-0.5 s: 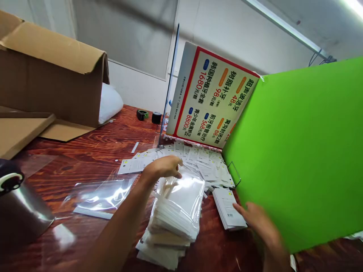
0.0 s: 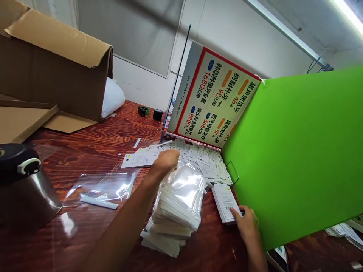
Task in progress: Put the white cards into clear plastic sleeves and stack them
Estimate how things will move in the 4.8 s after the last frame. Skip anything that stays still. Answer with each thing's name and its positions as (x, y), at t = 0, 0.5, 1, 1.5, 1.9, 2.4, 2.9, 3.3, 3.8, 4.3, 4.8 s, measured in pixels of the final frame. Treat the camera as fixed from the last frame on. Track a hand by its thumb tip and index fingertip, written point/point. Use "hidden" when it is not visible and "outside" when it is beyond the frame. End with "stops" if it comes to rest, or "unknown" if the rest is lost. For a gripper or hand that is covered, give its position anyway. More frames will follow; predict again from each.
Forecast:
white printed card: (227, 202) (235, 196) (209, 162) (206, 153) (206, 152) (210, 144) (210, 140) (205, 138) (202, 138) (204, 135) (224, 138)
clear plastic sleeve: (183, 184) (179, 160) (175, 134) (179, 127) (185, 140) (202, 138) (208, 139) (205, 137) (205, 139) (204, 136) (224, 140)
right hand: (234, 206)/(236, 207) (243, 198)/(247, 203) (218, 146)/(219, 150) (215, 140)/(216, 144) (216, 139)/(216, 144) (224, 135)/(223, 138) (228, 136)/(226, 138) (219, 145)/(220, 131) (219, 152)/(219, 136) (219, 149)/(221, 134) (232, 151)/(233, 148)

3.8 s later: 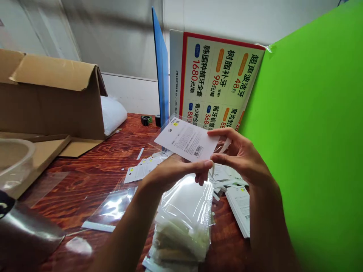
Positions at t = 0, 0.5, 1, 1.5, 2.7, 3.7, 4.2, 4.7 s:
white printed card: (187, 141) (191, 135) (224, 132) hidden hidden hidden hidden hidden
clear plastic sleeve: (190, 142) (191, 136) (226, 135) hidden hidden hidden hidden hidden
white printed card: hidden hidden (229, 213) hidden (177, 191) (187, 141) (184, 135) (176, 131)
clear plastic sleeve: hidden hidden hidden (185, 201) (171, 141) (177, 136) (188, 145) (187, 142)
left hand: (215, 162)/(207, 174) (202, 140)/(203, 140) (197, 147)/(192, 145) (185, 193)/(173, 179) (175, 133)/(169, 133) (186, 134)/(181, 133) (195, 141)/(196, 135) (195, 139)/(198, 133)
right hand: (211, 156)/(211, 133) (212, 152)/(214, 130) (236, 147)/(239, 143) unknown

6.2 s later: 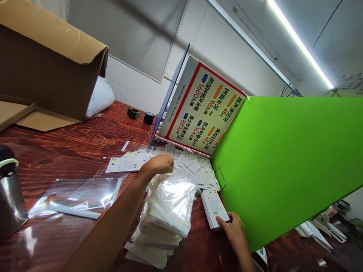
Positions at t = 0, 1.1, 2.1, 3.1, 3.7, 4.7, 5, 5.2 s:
white printed card: (216, 207) (218, 205) (215, 207) (216, 185) (212, 170) hidden hidden hidden
clear plastic sleeve: (175, 191) (184, 170) (184, 160) (206, 171) (211, 174) hidden hidden hidden
steel thermos with black lid: (10, 193) (10, 193) (10, 193) (10, 193) (10, 193) (10, 193) (10, 193) outside
left hand: (169, 172)/(169, 174) (191, 156)/(184, 160) (196, 151)/(189, 155) (208, 158)/(202, 163) (212, 170)/(208, 173) unknown
right hand: (220, 217)/(224, 216) (229, 211)/(227, 222) (221, 213)/(224, 215) (226, 188)/(226, 187) (217, 189)/(226, 175) (196, 192)/(193, 188) stops

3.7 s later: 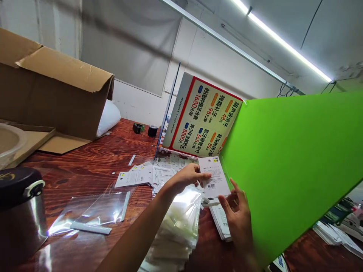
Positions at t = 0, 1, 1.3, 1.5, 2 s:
steel thermos with black lid: (22, 215) (22, 215) (22, 215) (28, 231) (24, 234)
right hand: (221, 196)/(229, 181) (202, 201)/(199, 197) (204, 198)/(200, 194) (203, 201)/(199, 197) (206, 202)/(202, 199)

